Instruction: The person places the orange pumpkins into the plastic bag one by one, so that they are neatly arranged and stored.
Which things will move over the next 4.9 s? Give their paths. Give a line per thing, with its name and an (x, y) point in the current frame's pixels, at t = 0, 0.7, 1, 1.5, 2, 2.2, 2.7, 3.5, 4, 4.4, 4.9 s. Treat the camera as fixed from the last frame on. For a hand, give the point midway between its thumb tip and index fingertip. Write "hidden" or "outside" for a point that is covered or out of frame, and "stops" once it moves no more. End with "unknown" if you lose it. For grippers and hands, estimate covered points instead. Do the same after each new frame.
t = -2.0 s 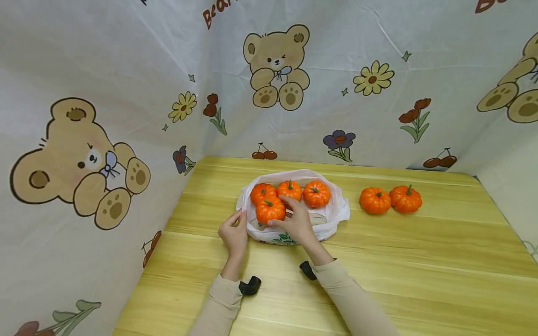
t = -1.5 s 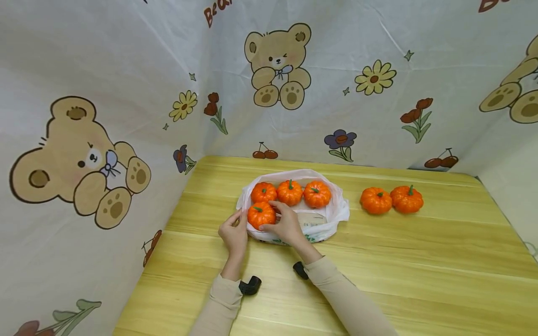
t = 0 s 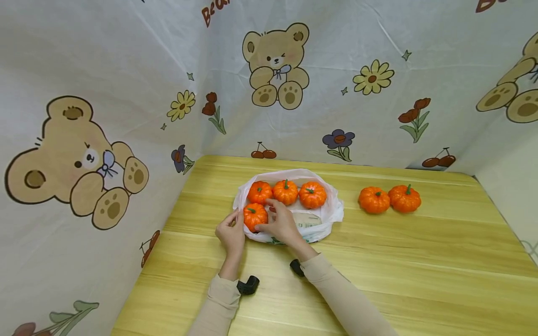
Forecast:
small orange pumpkin: (374, 200) (374, 200) (374, 200) (374, 200) (374, 200) (374, 200) (375, 201) (375, 200) (376, 198) (373, 196) (363, 191)
right hand: (264, 214) (298, 202) (341, 187) (393, 183) (393, 190) (390, 193) (386, 199) (386, 198) (387, 197) (385, 196) (373, 190)

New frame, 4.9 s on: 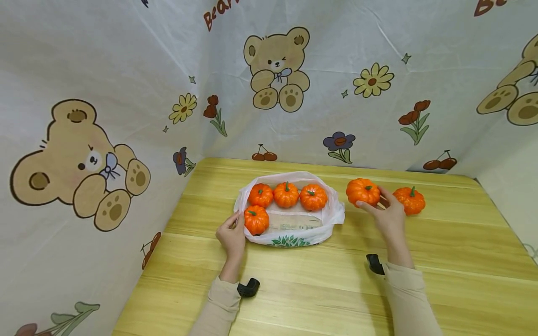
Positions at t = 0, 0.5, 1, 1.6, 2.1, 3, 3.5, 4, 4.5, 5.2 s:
small orange pumpkin: (363, 193) (336, 190) (307, 197) (286, 213) (284, 216) stops
right hand: (374, 192) (346, 190) (315, 197) (293, 211) (291, 214) (289, 217) (289, 217) (289, 217) (310, 204) (397, 182)

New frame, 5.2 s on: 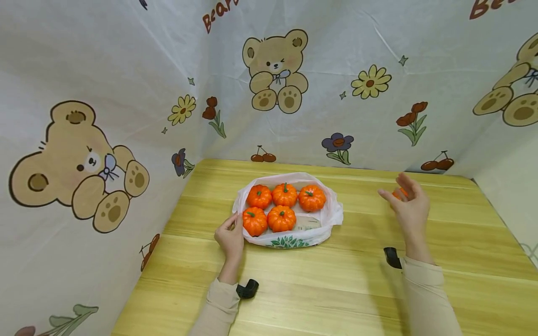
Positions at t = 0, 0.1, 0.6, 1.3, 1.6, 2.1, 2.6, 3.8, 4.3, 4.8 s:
small orange pumpkin: (402, 196) (402, 196) (402, 196) (402, 196) (407, 201) (407, 201) (408, 200) (358, 190) (330, 196) (316, 206)
right hand: (395, 182) (404, 182) (426, 188) (422, 197) (419, 198) (418, 199) (419, 198) (369, 188) (339, 195) (323, 204)

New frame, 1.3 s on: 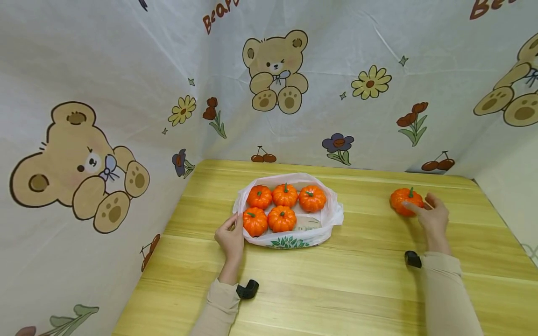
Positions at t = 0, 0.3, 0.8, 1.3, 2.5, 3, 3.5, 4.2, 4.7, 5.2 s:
small orange pumpkin: (406, 202) (407, 202) (407, 202) (408, 200) (357, 190) (330, 197) (316, 206) (309, 215) (310, 219) (311, 221)
right hand: (422, 197) (419, 198) (419, 199) (419, 198) (369, 188) (339, 196) (323, 205) (317, 214) (319, 218) (318, 220)

